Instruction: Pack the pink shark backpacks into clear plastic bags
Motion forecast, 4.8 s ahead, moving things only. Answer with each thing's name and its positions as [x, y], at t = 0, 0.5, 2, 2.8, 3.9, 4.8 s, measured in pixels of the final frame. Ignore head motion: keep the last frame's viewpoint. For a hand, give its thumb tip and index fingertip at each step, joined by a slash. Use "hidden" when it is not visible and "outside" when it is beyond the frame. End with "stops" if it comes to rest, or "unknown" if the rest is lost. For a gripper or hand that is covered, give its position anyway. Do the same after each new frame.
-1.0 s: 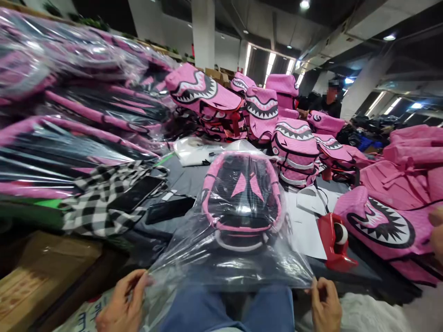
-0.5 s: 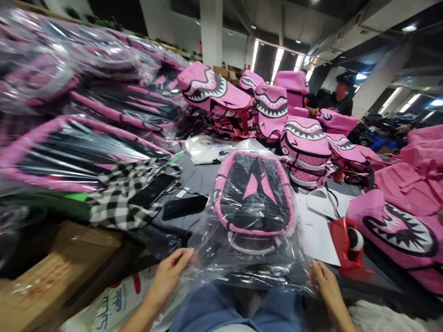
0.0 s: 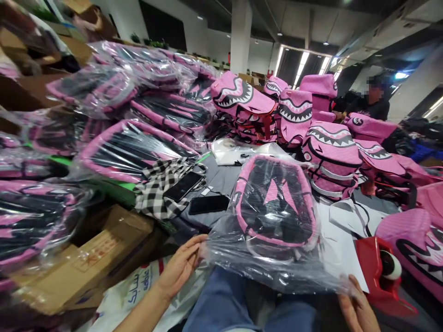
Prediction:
clear plastic bag: [274, 235] [272, 223] [269, 218] [271, 218] [269, 211] [279, 215]
left hand: [203, 245]/[205, 234] [206, 226]/[202, 240] [268, 229]/[260, 238] [266, 227]/[257, 236] [269, 232]/[261, 236] [249, 220]/[246, 220]
right hand: [345, 284]/[345, 273] [344, 261]/[337, 265] [382, 269]/[379, 271] [405, 320]/outside [282, 240]/[292, 234] unknown

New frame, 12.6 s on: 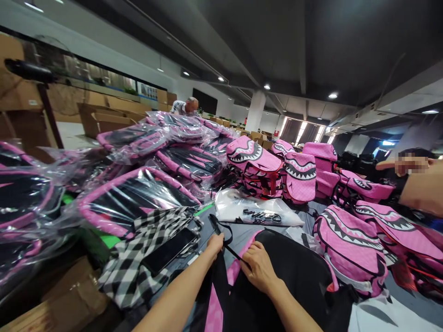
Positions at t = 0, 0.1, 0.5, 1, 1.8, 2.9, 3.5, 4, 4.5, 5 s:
pink shark backpack: [277, 286] [275, 284] [265, 290] [281, 299] [274, 282] [275, 303] [288, 285] [284, 291] outside [278, 315]
left hand: [230, 228]/[227, 231] [229, 227]/[227, 234] [251, 220]/[250, 217] [281, 244]/[279, 238] [328, 292]/[336, 299] outside [288, 246]/[280, 227] [278, 248]/[279, 247] [271, 262]/[276, 264] [303, 293]/[291, 255]
right hand: [238, 262]/[242, 270] [241, 257]/[244, 269] [250, 224]/[250, 221] outside [339, 302]/[338, 302] [302, 257]/[307, 248] [304, 254]/[308, 246] [307, 271]/[312, 264] [304, 286]/[302, 276] [295, 263]/[298, 259]

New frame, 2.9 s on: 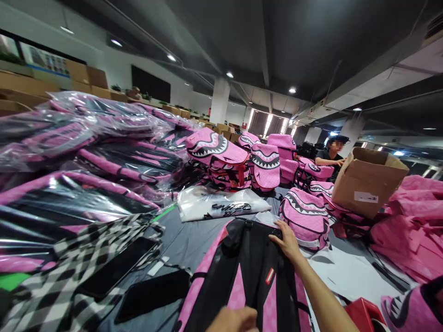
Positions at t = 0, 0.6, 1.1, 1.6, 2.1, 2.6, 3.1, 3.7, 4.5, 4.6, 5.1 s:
pink shark backpack: [246, 279] [259, 261] [255, 267] [252, 307] [252, 288] [248, 277] [245, 267] [247, 269] [251, 277] stops
left hand: [254, 309]/[257, 309] [257, 228]/[249, 214] [247, 232]/[249, 231] [243, 246]/[248, 247] [271, 263]/[260, 236] [258, 252]/[251, 235] [243, 246]/[241, 234] [243, 242]/[242, 237] [261, 308]/[258, 300] [259, 331]/[251, 322] [250, 278]/[257, 261]
right hand: [268, 234]/[272, 226] [271, 232]/[274, 224] [273, 245]/[277, 237] [272, 257]/[270, 251] [265, 241]/[267, 238] [273, 239]/[272, 232] [245, 228]/[241, 229] [246, 229]/[242, 229] [253, 254]/[252, 242] [255, 250]/[254, 240] outside

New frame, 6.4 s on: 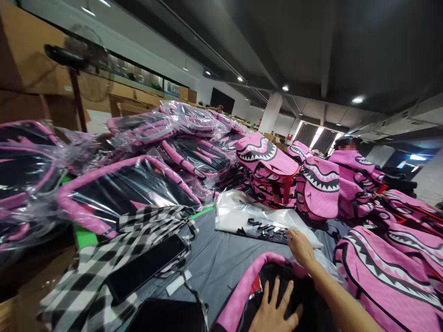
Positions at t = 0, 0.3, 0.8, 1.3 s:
clear plastic bag: [262, 221] [262, 221] [261, 237] [261, 235]
left hand: [294, 327]/[302, 299] [292, 315]/[289, 285] [291, 325]/[307, 308] [294, 330]/[307, 309]
right hand: [290, 237]/[284, 234] [272, 226]/[272, 229] [260, 240]/[263, 237] [264, 234]/[267, 232]

